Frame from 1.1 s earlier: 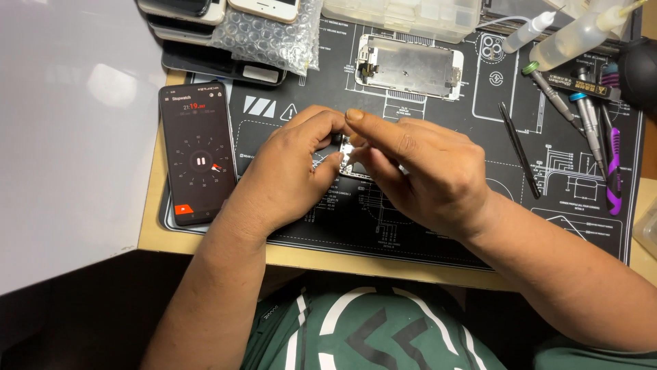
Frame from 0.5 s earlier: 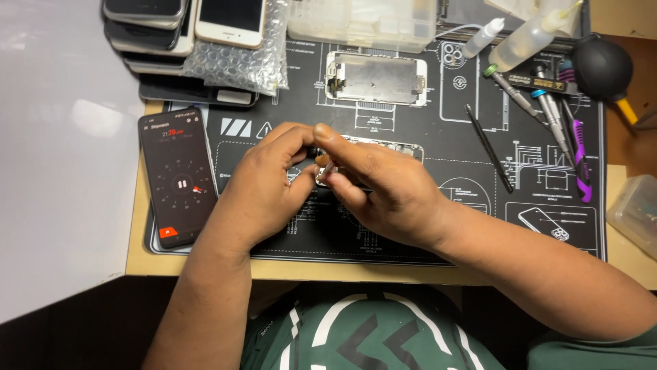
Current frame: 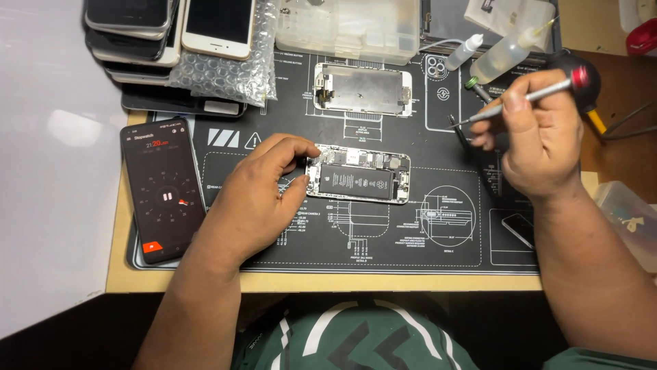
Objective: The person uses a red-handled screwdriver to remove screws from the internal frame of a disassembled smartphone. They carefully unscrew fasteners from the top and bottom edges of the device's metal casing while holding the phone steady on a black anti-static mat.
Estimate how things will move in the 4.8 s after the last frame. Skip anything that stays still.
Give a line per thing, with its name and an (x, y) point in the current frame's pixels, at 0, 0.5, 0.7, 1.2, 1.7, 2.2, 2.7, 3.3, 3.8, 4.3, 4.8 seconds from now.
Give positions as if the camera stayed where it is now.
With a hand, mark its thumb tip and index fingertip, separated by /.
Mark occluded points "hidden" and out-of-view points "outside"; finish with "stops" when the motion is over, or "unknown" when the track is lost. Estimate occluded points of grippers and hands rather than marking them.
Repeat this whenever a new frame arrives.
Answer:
red-capped silver precision screwdriver: (521, 100) (486, 129) (490, 127) (488, 128) (498, 125) (493, 127) (490, 127) (501, 124) (455, 135) (360, 148) (357, 153)
left hand: (300, 179)/(316, 158) (287, 167)/(313, 155) (287, 167)/(313, 155) (283, 169)/(300, 116) (285, 167)/(303, 119) (285, 166)/(305, 124) (285, 166)/(307, 125) (284, 166)/(306, 125) (301, 182)/(308, 126) (283, 166)/(300, 126) (296, 158)/(298, 126)
right hand: (512, 94)/(512, 95) (467, 130)/(475, 127) (472, 127)/(479, 123) (469, 128)/(477, 125) (480, 123)/(490, 119) (476, 125)/(481, 121) (472, 126)/(477, 122) (482, 121)/(488, 119) (436, 145)/(428, 132) (348, 153)/(343, 150) (344, 157)/(342, 154)

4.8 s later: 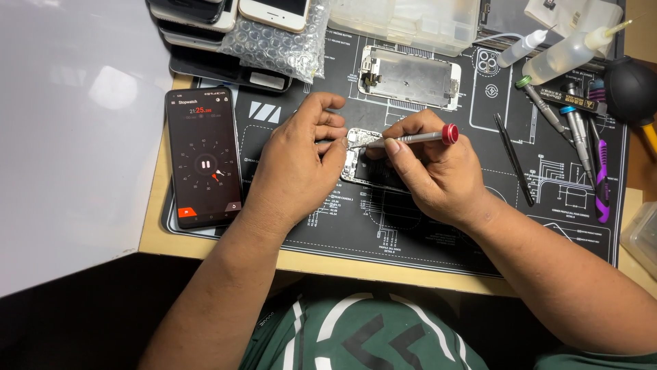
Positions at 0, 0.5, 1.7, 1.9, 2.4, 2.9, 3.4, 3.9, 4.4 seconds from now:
red-capped silver precision screwdriver: (404, 140) (404, 142) (375, 129) (361, 129) (363, 131) (365, 125) (367, 123) (372, 130) (372, 128)
left hand: (339, 139)/(344, 107) (345, 142)/(345, 107) (339, 148)/(345, 108) (350, 147)/(345, 107) (336, 152)/(345, 108) (339, 151)/(344, 109) (342, 149)/(347, 109) stops
right hand: (392, 143)/(387, 140) (390, 147)/(383, 145) (365, 146)/(369, 129) (356, 143)/(370, 133) (361, 147)/(386, 86) (357, 134)/(371, 100) (372, 128)/(372, 95) (368, 129)/(375, 103) (366, 136)/(376, 100)

